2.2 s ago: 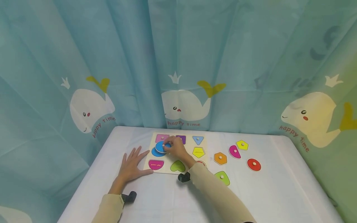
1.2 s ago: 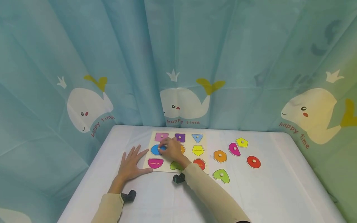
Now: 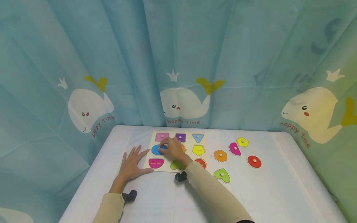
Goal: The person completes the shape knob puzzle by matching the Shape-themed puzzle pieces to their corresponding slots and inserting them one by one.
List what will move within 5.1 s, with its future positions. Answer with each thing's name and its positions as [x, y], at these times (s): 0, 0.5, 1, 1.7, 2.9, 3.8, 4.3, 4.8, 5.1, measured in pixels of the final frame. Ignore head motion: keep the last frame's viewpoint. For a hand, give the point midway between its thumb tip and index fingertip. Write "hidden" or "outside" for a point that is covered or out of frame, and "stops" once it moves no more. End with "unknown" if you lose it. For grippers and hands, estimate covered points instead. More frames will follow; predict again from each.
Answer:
right hand: [158, 149] [166, 143] [180, 143] [209, 145] [221, 156] stops

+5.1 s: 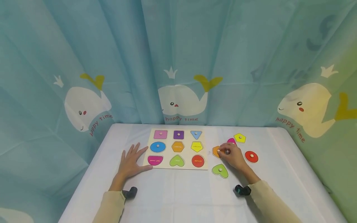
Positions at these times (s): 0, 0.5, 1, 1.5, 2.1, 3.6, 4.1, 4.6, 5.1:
orange hexagon puzzle piece: [218, 152] [217, 148] [214, 142] [207, 139] [196, 139] [179, 146] stops
right hand: [219, 152] [218, 149] [213, 141] [207, 139] [196, 139] [178, 146] stops

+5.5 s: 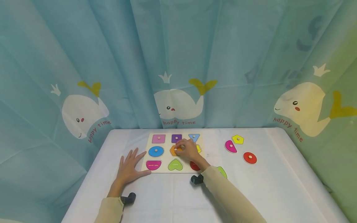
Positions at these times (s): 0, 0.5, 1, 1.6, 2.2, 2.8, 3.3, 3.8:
right hand: [175, 151] [175, 151] [182, 143] [199, 136] [221, 131] [234, 129] [240, 135] [239, 138]

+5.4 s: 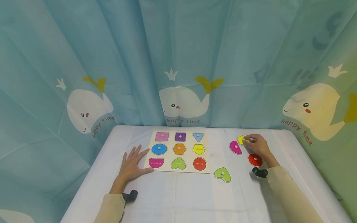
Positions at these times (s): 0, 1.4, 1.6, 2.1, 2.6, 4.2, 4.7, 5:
yellow pentagon puzzle piece: [243, 141] [240, 137] [238, 136] [233, 136] [226, 135] [208, 139] [201, 144] [200, 147]
right hand: [245, 141] [241, 137] [239, 136] [235, 136] [227, 136] [209, 138] [203, 144] [201, 147]

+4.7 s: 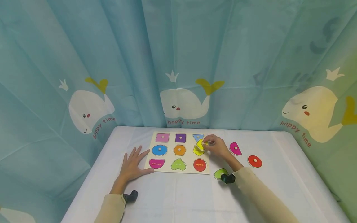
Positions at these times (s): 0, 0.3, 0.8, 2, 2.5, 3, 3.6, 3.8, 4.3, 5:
right hand: [203, 145] [201, 148] [199, 149] [198, 150] [198, 150] [198, 150] [208, 146] [212, 145] [218, 145] [234, 143]

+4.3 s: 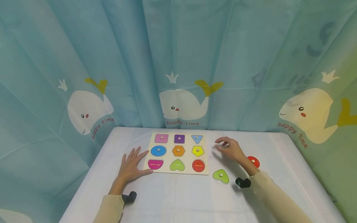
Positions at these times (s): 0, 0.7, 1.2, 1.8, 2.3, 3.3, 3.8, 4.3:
right hand: [216, 145] [232, 144] [234, 147] [234, 149] [234, 150] [235, 149] [235, 150] [233, 146]

